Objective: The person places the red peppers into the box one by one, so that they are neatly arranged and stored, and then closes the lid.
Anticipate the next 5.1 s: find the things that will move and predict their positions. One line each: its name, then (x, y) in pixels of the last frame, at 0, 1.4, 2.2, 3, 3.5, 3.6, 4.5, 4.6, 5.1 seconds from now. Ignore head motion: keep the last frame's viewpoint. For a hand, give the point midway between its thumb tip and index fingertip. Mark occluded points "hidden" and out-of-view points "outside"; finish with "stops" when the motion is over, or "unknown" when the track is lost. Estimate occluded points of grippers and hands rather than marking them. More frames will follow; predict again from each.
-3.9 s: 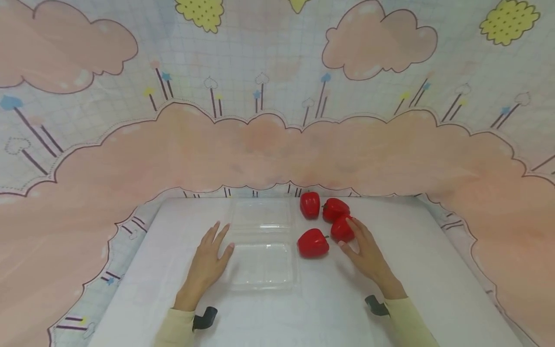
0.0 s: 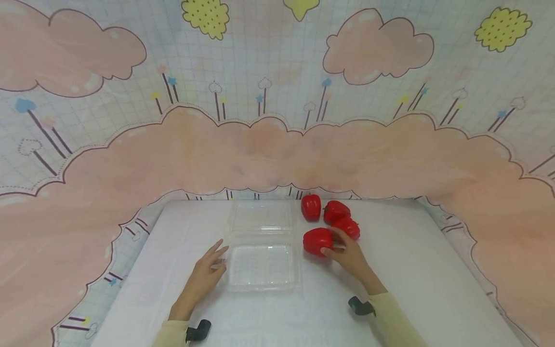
red bell pepper: (318, 242) (297, 241) (278, 246) (262, 249) (256, 249) (255, 250) (249, 248) stops
right hand: (319, 240) (298, 239) (279, 243) (263, 245) (256, 245) (254, 245) (248, 246) stops

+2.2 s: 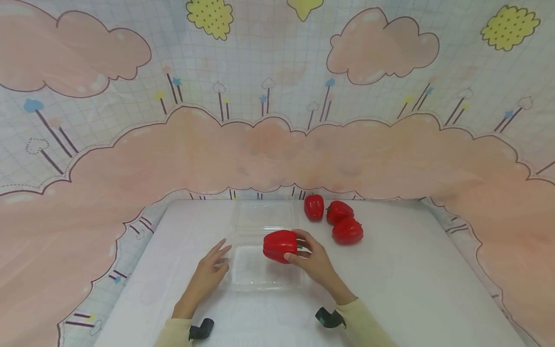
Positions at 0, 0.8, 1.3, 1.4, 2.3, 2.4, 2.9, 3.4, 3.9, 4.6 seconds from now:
red bell pepper: (281, 246) (265, 249) (258, 249) (257, 249) (252, 247) stops
right hand: (282, 243) (266, 245) (258, 245) (257, 245) (251, 245) (250, 246) (248, 244) (248, 239) (253, 235) (274, 235)

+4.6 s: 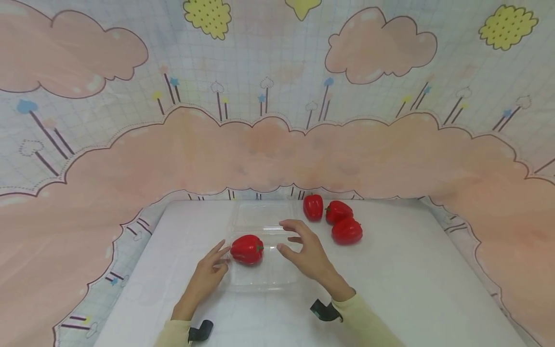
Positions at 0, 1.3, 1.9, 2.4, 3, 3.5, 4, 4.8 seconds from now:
right hand: (273, 235) (319, 228) (336, 222) (345, 221) (346, 225) (345, 226) (344, 229) (345, 232)

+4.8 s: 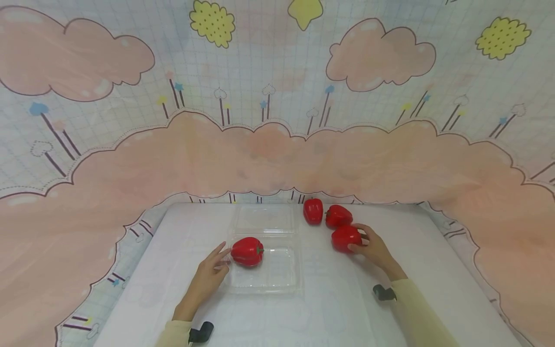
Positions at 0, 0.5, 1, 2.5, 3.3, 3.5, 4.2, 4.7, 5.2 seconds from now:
red bell pepper: (347, 239) (348, 240) (347, 238) (332, 236) (320, 242) (318, 244) (308, 253) (301, 257) (293, 254)
right hand: (344, 236) (346, 236) (346, 235) (330, 235) (319, 243) (316, 244) (307, 252) (298, 256) (290, 252)

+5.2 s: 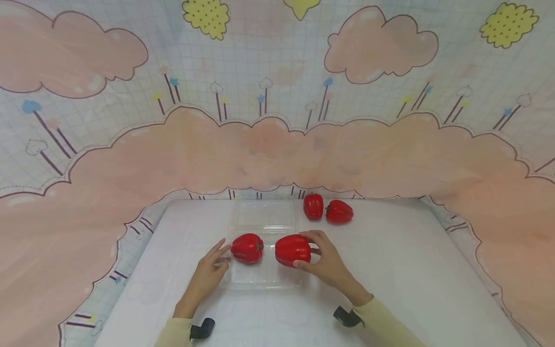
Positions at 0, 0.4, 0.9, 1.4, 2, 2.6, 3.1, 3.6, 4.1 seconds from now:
red bell pepper: (293, 251) (287, 248) (283, 247) (281, 245) (279, 246) (279, 249) stops
right hand: (290, 249) (284, 245) (279, 244) (278, 243) (275, 243) (275, 244) (275, 245) (278, 238) (284, 233)

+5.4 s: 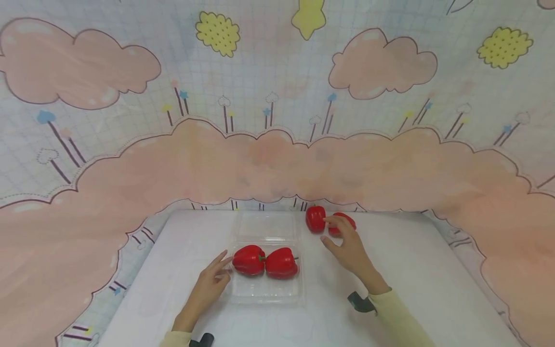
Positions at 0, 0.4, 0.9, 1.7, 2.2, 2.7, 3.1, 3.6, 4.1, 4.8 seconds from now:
right hand: (317, 229) (325, 224) (332, 221) (343, 220) (342, 220) (339, 219) (338, 221) (339, 224) (342, 226) (347, 228)

